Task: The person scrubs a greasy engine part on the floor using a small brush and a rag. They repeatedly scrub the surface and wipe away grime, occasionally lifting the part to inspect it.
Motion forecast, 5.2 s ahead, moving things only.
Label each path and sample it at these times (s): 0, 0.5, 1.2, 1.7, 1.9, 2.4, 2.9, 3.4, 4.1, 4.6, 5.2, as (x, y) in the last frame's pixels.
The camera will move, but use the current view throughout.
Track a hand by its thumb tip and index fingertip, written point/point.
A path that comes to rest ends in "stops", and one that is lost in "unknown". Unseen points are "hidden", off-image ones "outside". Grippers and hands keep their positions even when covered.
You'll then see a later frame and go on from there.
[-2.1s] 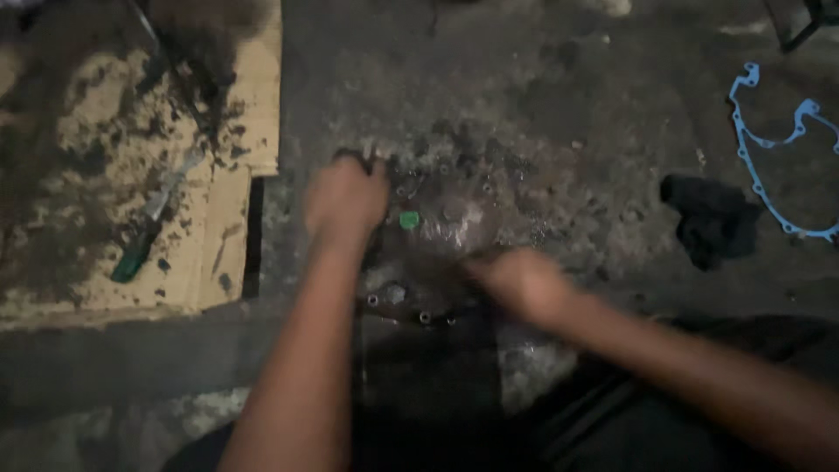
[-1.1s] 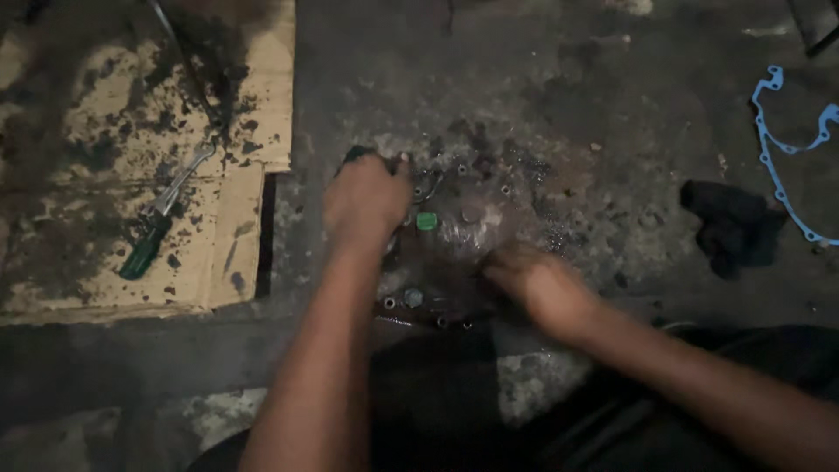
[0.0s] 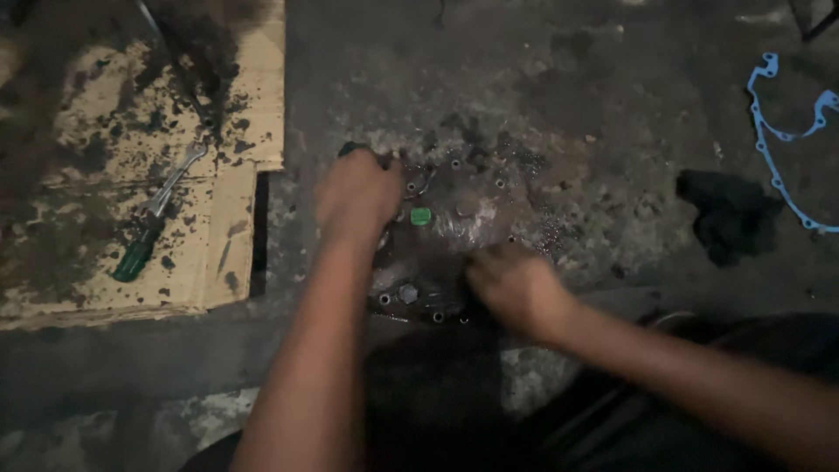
small brush with flat pale handle: (480, 278) (459, 276) (505, 273) (474, 270) (504, 267) (513, 288) (514, 278) (489, 294) (510, 281) (526, 285) (536, 294)
right hand: (499, 289)/(481, 265) (483, 299)/(467, 277) (504, 280)/(483, 265) (492, 278)/(473, 270) (515, 276)/(494, 267) (525, 294)/(503, 270) (519, 284)/(495, 267) (501, 300)/(482, 278) (516, 286)/(490, 271) (530, 306)/(517, 290) (530, 292)/(521, 273)

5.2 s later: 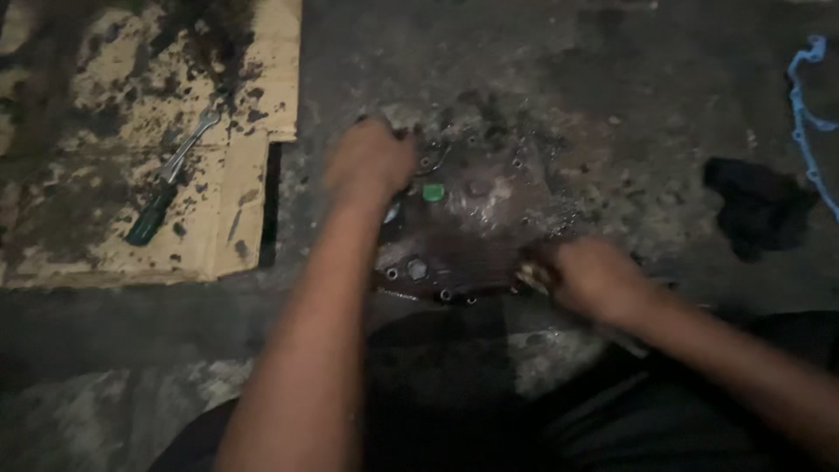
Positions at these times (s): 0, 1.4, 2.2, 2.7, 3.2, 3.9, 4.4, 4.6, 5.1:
left hand: (410, 139)/(385, 139) (406, 148)/(382, 147) (409, 145)/(383, 146) (413, 141)/(384, 146) (414, 142)/(386, 145) (406, 145)/(377, 149) (408, 146)/(370, 154) (402, 148)/(367, 155) (409, 145)/(388, 143)
right hand: (536, 279)/(528, 259) (489, 310)/(477, 297) (490, 305)/(480, 293) (491, 303)/(465, 281) (488, 300)/(472, 277) (484, 302)/(474, 291) (493, 304)/(473, 282) (489, 313)/(467, 289) (488, 302)/(468, 280)

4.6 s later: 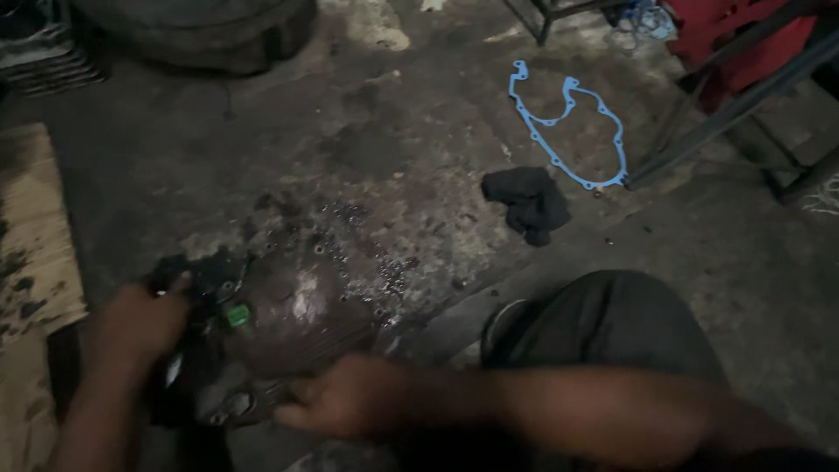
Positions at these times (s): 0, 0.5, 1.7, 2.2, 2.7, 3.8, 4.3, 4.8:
small brush with flat pale handle: hidden hidden hidden hidden (363, 314) (358, 296) (362, 309) (367, 303)
left hand: (183, 283)/(152, 302) (185, 280)/(168, 282) (183, 281)/(162, 288) (183, 283)/(161, 294) (182, 282)/(160, 290) (178, 281)/(162, 278) (173, 280)/(156, 279) (169, 280)/(150, 280)
right hand: (316, 425)/(277, 416) (320, 407)/(288, 397) (316, 401)/(289, 388) (331, 334)/(313, 326) (360, 305)/(339, 294) (359, 287)/(357, 281) (355, 297)/(330, 295) (373, 294)/(352, 292)

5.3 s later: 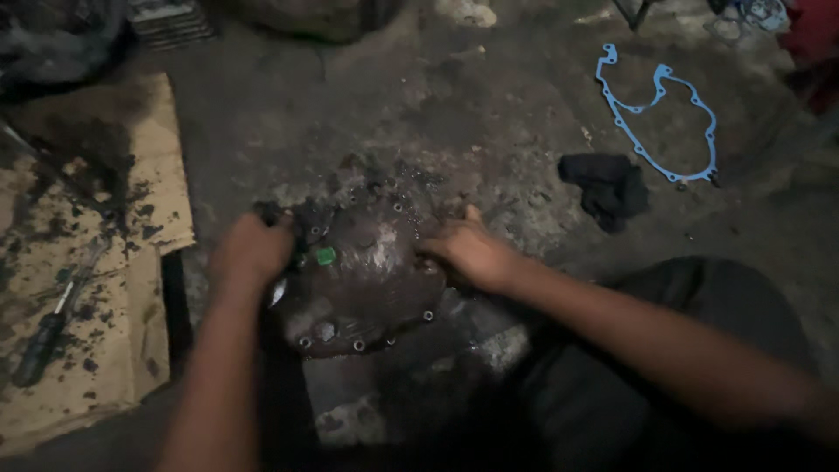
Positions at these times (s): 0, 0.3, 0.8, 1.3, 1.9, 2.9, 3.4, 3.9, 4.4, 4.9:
greasy engine cover with green cap: (351, 274) (350, 278) (349, 278) (346, 279) (350, 275) (354, 286) (356, 283) (350, 280) (378, 231) (380, 209)
small brush with flat pale handle: (443, 267) (457, 269) (452, 267) (432, 268) (451, 266) hidden hidden (554, 254) stops
left hand: (291, 220)/(269, 227) (290, 221)/(274, 219) (283, 223)/(263, 219) (289, 223)/(269, 226) (288, 221)/(267, 223) (279, 222)/(270, 223) (263, 249)/(255, 255) (299, 282)/(259, 294) (355, 305)/(257, 271) (376, 292)/(286, 252)
right hand: (447, 256)/(422, 246) (466, 257)/(443, 251) (454, 264)/(444, 258) (425, 262)/(408, 250) (442, 266)/(438, 256) (516, 255)/(518, 254) (418, 219)/(422, 197) (386, 197)/(395, 182) (436, 172)/(446, 138) (416, 170)/(426, 129)

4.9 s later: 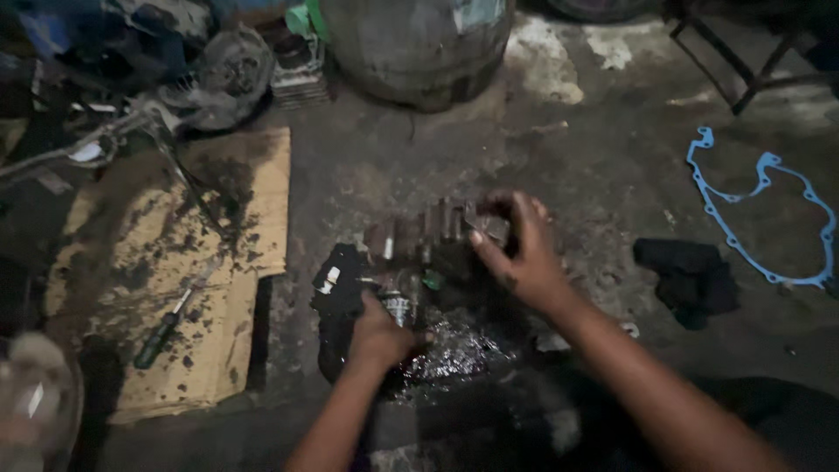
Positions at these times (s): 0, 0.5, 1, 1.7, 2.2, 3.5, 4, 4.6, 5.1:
greasy engine cover with green cap: (443, 265) (459, 261) (467, 285) (468, 276) (466, 275) (475, 272) (473, 247) (490, 255) (481, 257)
left hand: (429, 340)/(358, 290) (366, 229)/(363, 242) (374, 244)/(379, 247) (376, 242)/(396, 243) (374, 232)/(397, 229) (378, 228)/(402, 235) (394, 233)/(382, 230) (443, 284)/(412, 219) (426, 281)/(401, 250)
right hand: (476, 239)/(489, 206) (589, 201)/(597, 198) (571, 243)/(535, 250) (593, 238)/(578, 218) (603, 243)/(589, 223) (596, 233)/(582, 221) (556, 213)/(576, 179) (606, 193)/(575, 211) (602, 181)/(574, 202)

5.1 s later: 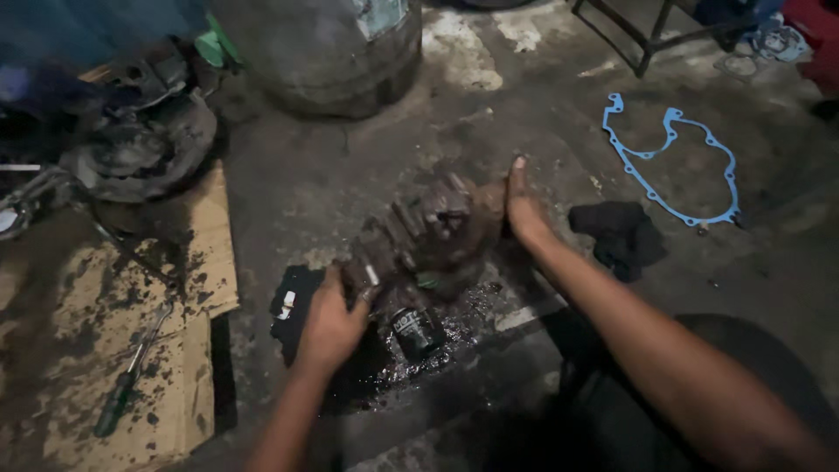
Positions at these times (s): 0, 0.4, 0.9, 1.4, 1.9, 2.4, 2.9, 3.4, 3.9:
greasy engine cover with green cap: (422, 257) (421, 267) (422, 268) (414, 279) stops
small brush with flat pale handle: (527, 313) (527, 313) (527, 313) (527, 313) (527, 313) (524, 335) (516, 339) (482, 296) (470, 323)
dark rag: (617, 236) (617, 236) (617, 236) (617, 236) (598, 250) (615, 266) stops
left hand: (367, 292)/(339, 265) (371, 283)/(340, 282) (367, 281)/(336, 267) (354, 254)/(341, 246) (360, 249)/(335, 240) (356, 252)/(330, 238) (354, 255)/(336, 244) (355, 254)/(328, 243) (354, 258)/(339, 249)
right hand: (522, 163)/(505, 186) (497, 180)/(499, 192) (492, 190)/(498, 205) (531, 186)/(551, 191) (595, 239)/(623, 214) (555, 318)/(535, 296) (525, 331)/(518, 316) (520, 296)/(491, 269) (490, 316)/(490, 307)

